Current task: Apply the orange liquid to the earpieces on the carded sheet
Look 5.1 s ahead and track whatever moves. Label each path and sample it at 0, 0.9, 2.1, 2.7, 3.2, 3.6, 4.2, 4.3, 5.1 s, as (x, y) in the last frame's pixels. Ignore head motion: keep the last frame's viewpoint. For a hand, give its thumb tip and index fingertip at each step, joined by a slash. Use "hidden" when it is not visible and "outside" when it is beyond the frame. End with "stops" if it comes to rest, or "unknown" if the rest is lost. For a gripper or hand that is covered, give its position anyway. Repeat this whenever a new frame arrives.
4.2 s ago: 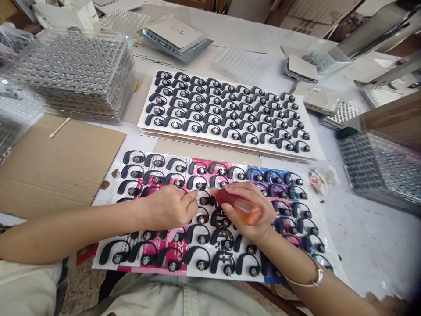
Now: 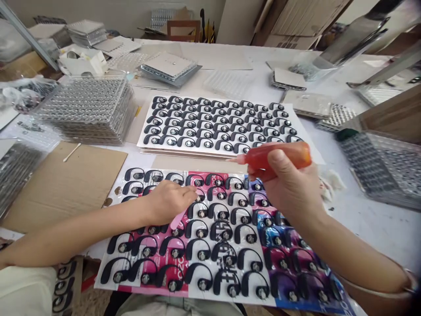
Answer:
orange squeeze bottle: (276, 158) (222, 179) (220, 181) (220, 181) (226, 182) (223, 182) (221, 183) (222, 184) (224, 185)
right hand: (270, 149)/(261, 153) (210, 179)/(212, 172) (208, 181)/(211, 174) (208, 180)/(212, 172) (215, 182)/(218, 172) (212, 182)/(215, 173) stops

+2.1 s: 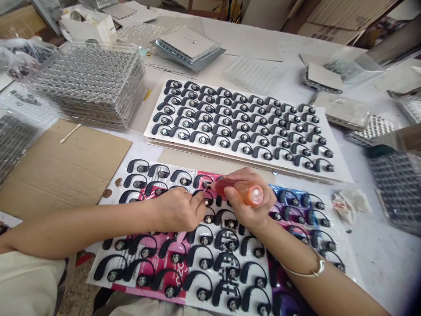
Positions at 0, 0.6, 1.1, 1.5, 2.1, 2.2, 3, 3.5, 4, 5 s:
orange squeeze bottle: (239, 190) (239, 190) (246, 193) (242, 192) (239, 193) (240, 194) (244, 195) (245, 197) stops
pink tweezers: hidden hidden hidden hidden hidden hidden hidden (184, 226) (184, 224) (133, 156)
left hand: (203, 206)/(201, 203) (203, 207)/(201, 203) (202, 207)/(201, 202) (202, 206)/(202, 202) (201, 206)/(201, 203) (200, 206)/(201, 203) (199, 204)/(201, 202) (199, 203)/(200, 202) (199, 203)/(200, 202) (150, 149)/(150, 144)
right hand: (223, 187)/(229, 180) (224, 187)/(231, 178) (232, 190)/(238, 180) (229, 190)/(234, 180) (225, 191)/(232, 181) (225, 191)/(233, 180) (227, 190)/(235, 183) (229, 191)/(235, 185) stops

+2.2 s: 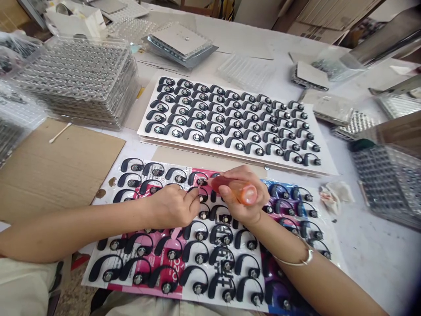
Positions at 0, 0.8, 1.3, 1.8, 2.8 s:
pink tweezers: hidden hidden (179, 223) (179, 221) (126, 155)
left hand: (195, 203)/(196, 199) (194, 200)/(195, 198) (193, 200)/(194, 199) (194, 199)/(195, 198) (143, 147)/(143, 142)

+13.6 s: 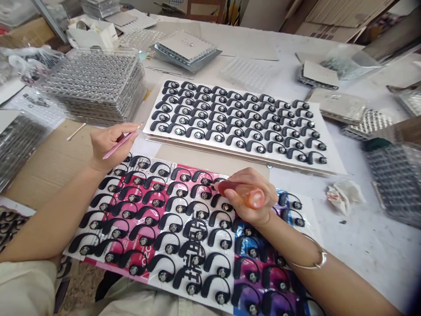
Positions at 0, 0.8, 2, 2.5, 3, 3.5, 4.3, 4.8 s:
orange squeeze bottle: (241, 193) (241, 193) (236, 196) (232, 199) (230, 201) (303, 126) (271, 201) (241, 212)
pink tweezers: (120, 143) (183, 184) (187, 174) (188, 175) (188, 175) (187, 179) (181, 243) (185, 249)
left hand: (136, 133)/(136, 130) (195, 187)/(201, 187) (196, 181)/(200, 182) (197, 181)/(200, 182) (197, 181)/(201, 182) (196, 184)/(201, 186) (199, 216)/(200, 215) (196, 219)/(199, 216)
right hand: (224, 189)/(229, 185) (223, 190)/(229, 184) (218, 193)/(223, 184) (215, 197)/(221, 186) (212, 200)/(217, 189) (317, 100)/(297, 116) (259, 195)/(261, 187) (225, 209)/(232, 200)

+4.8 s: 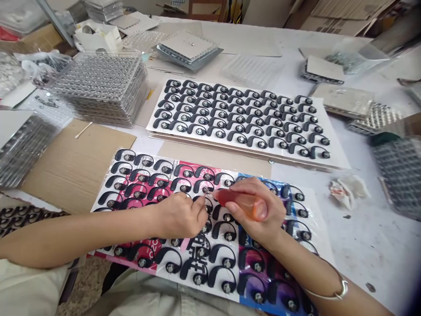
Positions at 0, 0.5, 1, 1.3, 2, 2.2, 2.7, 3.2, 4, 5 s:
orange squeeze bottle: (241, 203) (237, 207) (236, 207) (236, 208) (237, 209) (244, 213) (240, 209) (240, 211) (240, 213) (239, 216)
pink tweezers: (187, 240) (188, 241) (187, 242) (188, 242) (188, 242) (187, 241) (187, 241) (187, 241) (186, 240) (188, 207)
left hand: (198, 212)/(201, 209) (198, 212)/(202, 208) (198, 212)/(202, 208) (199, 213)/(202, 208) (199, 212)/(201, 209) (199, 212)/(201, 208) (198, 211)/(201, 209) (198, 212)/(202, 208) (199, 212)/(201, 207) (191, 198)/(196, 199)
right hand: (225, 200)/(233, 191) (221, 204)/(228, 193) (220, 205)/(227, 194) (220, 206)/(226, 194) (221, 206)/(228, 196) (227, 207)/(234, 196) (223, 205)/(231, 195) (224, 207)/(231, 197) (225, 209)/(231, 200) (224, 211)/(231, 203)

